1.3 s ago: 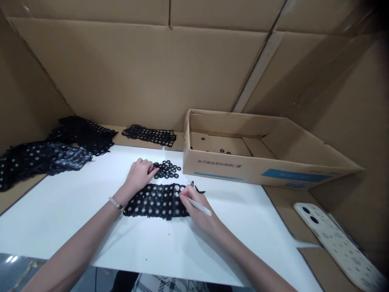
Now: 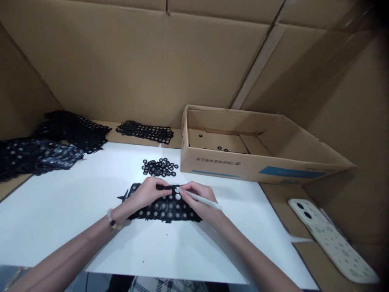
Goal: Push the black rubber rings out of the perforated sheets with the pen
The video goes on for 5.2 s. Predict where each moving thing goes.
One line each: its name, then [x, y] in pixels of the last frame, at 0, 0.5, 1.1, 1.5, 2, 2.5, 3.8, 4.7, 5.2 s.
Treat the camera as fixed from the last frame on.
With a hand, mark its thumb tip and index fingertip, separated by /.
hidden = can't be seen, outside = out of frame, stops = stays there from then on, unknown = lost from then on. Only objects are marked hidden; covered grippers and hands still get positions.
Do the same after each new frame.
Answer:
white pen: [201, 200] [200, 195] [194, 201] [193, 200] [192, 201] [194, 197] [199, 199] [197, 199] [194, 200]
left hand: [172, 192]/[172, 193] [172, 192]/[171, 193] [173, 191]/[172, 192] [175, 194]/[171, 194] [169, 187]/[163, 194] [154, 167]/[149, 171] [171, 195]/[165, 197] [172, 194]/[166, 194] [172, 190]/[169, 189]

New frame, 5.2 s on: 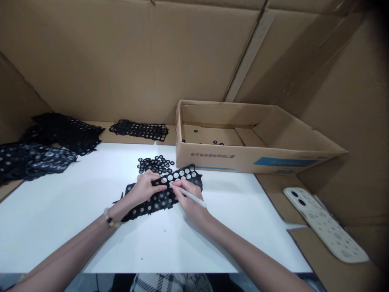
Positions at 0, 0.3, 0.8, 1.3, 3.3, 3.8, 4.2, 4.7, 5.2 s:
white pen: [190, 195] [190, 196] [188, 201] [190, 194] [224, 204] [224, 204] [224, 204] [221, 201] [216, 191]
left hand: [168, 186]/[165, 186] [168, 189]/[167, 187] [161, 184]/[157, 184] [146, 162]/[146, 168] unknown

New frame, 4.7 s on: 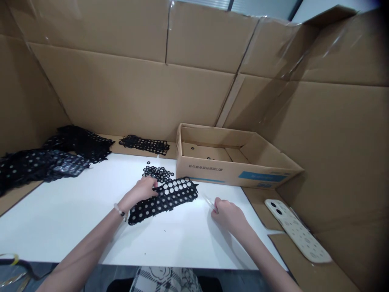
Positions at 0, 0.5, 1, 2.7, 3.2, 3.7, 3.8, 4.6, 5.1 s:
black perforated rubber sheet: [163, 199] [166, 199] [169, 211] [173, 211] [175, 212] [173, 206] [171, 208] stops
white pen: [214, 208] [209, 197] [201, 190] hidden hidden [237, 197] [208, 190] [194, 193] [194, 198]
left hand: [156, 193]/[157, 187] [168, 193]/[164, 196] [172, 209]/[164, 209] [172, 201]/[169, 201] [171, 202]/[168, 203] [170, 194]/[170, 195] [171, 197]/[169, 196] [170, 193]/[171, 195] [172, 192]/[172, 196]
right hand: [219, 210]/[217, 210] [213, 197]/[202, 183] [193, 200]/[189, 183] unknown

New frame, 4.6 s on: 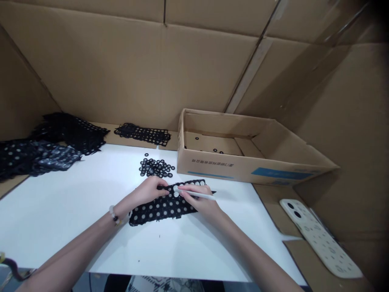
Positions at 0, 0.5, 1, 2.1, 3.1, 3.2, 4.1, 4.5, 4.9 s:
white pen: [197, 194] [196, 200] [194, 201] [196, 204] [198, 198] [198, 198] [199, 202] [197, 202] [194, 204]
left hand: [169, 192]/[170, 193] [171, 190]/[171, 194] [171, 188]/[170, 191] [178, 193]/[176, 190] [153, 167]/[146, 171] [152, 163]/[146, 169] [171, 195]/[168, 196] [172, 192]/[169, 194] [173, 193]/[168, 197]
right hand: [182, 192]/[177, 191] [181, 194]/[178, 192] [181, 192]/[175, 190] [183, 188]/[181, 191] [184, 188]/[183, 194] [184, 187]/[184, 194] [180, 194]/[180, 197] [180, 194]/[179, 197] [178, 194]/[177, 199]

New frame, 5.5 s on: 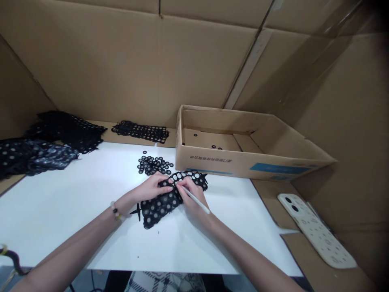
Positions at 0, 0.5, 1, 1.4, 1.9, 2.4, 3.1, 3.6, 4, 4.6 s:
white pen: [194, 199] [193, 202] [195, 196] [196, 195] [201, 196] [201, 184] [210, 187] [200, 196] [199, 194] [196, 198]
left hand: [173, 189]/[173, 187] [166, 183]/[162, 183] [149, 157]/[150, 164] [151, 162]/[154, 158] [169, 186]/[165, 186] [167, 186]/[162, 187] [168, 191]/[164, 194] [173, 190]/[172, 193] stops
right hand: [180, 185]/[179, 189] [178, 189]/[176, 192] [181, 186]/[183, 193] [181, 186]/[182, 193] [182, 191]/[184, 195] [205, 186]/[201, 178] [204, 174]/[190, 188] [182, 189]/[180, 191] stops

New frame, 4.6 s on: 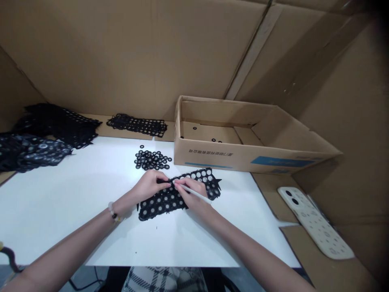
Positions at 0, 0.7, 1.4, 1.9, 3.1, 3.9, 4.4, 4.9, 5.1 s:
white pen: [195, 193] [194, 191] [199, 186] [200, 187] [195, 189] [196, 188] [193, 191] [195, 193] [195, 195]
left hand: [172, 185]/[170, 188] [173, 182]/[171, 182] [149, 156]/[145, 166] [160, 166]/[158, 163] [169, 186]/[164, 188] [169, 186]/[167, 186] [172, 186]/[168, 188] [175, 186]/[171, 186] [174, 188]/[169, 185]

